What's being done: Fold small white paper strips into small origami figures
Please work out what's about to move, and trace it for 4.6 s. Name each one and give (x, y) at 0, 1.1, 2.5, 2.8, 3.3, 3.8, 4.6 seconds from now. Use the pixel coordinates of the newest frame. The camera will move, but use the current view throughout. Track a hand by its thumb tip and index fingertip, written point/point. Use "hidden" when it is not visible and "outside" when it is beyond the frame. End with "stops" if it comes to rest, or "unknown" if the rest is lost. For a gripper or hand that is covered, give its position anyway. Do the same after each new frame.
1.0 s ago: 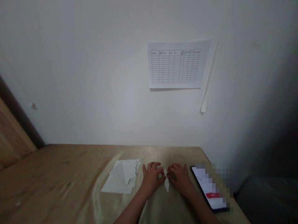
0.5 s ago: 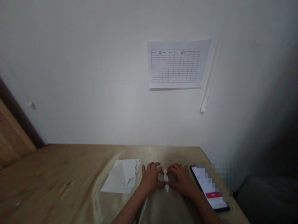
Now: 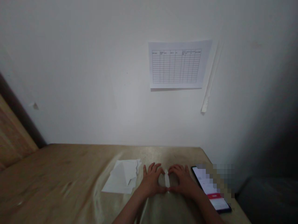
left hand: (167, 194)/(165, 175) (168, 195)/(167, 172) (167, 193)/(165, 166) (167, 192)/(165, 166) (166, 194)/(167, 177) (166, 188)/(167, 178) (166, 187)/(166, 178)
right hand: (170, 192)/(168, 176) (169, 192)/(170, 179) (169, 192)/(166, 171) (169, 191)/(166, 169) (169, 190)/(168, 170) (173, 181)/(167, 179) (170, 181)/(167, 181)

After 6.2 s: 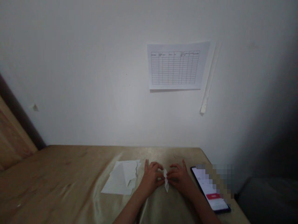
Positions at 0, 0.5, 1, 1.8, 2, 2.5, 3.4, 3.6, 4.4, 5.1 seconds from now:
left hand: (165, 183)/(166, 181) (166, 183)/(165, 181) (165, 180)/(166, 180) (164, 179)/(165, 179) (164, 179)/(165, 178) (164, 179)/(165, 177) (164, 179)/(166, 176) (164, 179)/(166, 175) (163, 178)/(162, 167) (164, 179)/(166, 171)
right hand: (169, 181)/(166, 181) (169, 181)/(166, 182) (169, 180)/(167, 179) (169, 178)/(167, 177) (169, 177)/(168, 176) (169, 176)/(168, 174) (167, 177)/(166, 176) (167, 178)/(166, 175) (170, 178)/(165, 168) (168, 176)/(166, 175)

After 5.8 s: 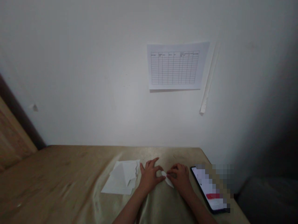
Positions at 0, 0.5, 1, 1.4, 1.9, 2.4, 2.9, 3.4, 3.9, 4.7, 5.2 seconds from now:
small folded white paper: (167, 179) (166, 177) (165, 175) (167, 170) (164, 175) (165, 179) (165, 179) (165, 177) (165, 174) (165, 171) (164, 171)
left hand: (163, 178)/(164, 171) (161, 175)/(165, 171) (161, 175)/(162, 174) (161, 173)/(163, 170) (162, 174)/(162, 171) (162, 176)/(162, 175) (161, 183)/(164, 174) (163, 181)/(164, 178) (163, 179)/(164, 177) stops
right hand: (169, 176)/(167, 173) (167, 177)/(166, 176) (167, 175)/(166, 174) (172, 172)/(170, 173) (167, 177)/(164, 179) (169, 178)/(163, 178) (170, 177)/(164, 178) (170, 178)/(164, 178) (170, 179)/(165, 177) (168, 175)/(165, 176) (167, 175)/(166, 175)

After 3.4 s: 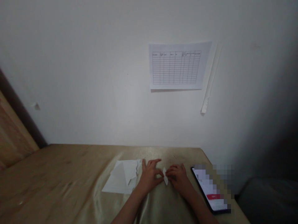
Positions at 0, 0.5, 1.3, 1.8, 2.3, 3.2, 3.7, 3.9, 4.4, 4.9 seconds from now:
small folded white paper: (165, 177) (165, 174) (165, 171) stops
left hand: (163, 180)/(164, 178) (164, 178)/(165, 177) (163, 175)/(164, 175) (164, 176)/(164, 175) (162, 175)/(163, 174) (162, 175)/(164, 168) (163, 175)/(164, 172) (163, 175)/(164, 172) (163, 175)/(165, 171) (164, 175)/(167, 171)

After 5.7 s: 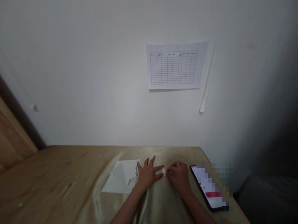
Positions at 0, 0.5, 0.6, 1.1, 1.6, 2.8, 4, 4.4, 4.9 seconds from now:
left hand: (163, 176)/(163, 166) (163, 176)/(163, 166) (163, 176)/(163, 166) (163, 176)/(164, 166) (162, 175)/(162, 166) (163, 172)/(164, 170) (166, 176)/(165, 172) stops
right hand: (168, 173)/(167, 172) (167, 173)/(166, 173) (167, 174)/(166, 172) (167, 173)/(167, 171) (166, 174)/(165, 170) (167, 172)/(167, 166) (167, 171)/(166, 172) stops

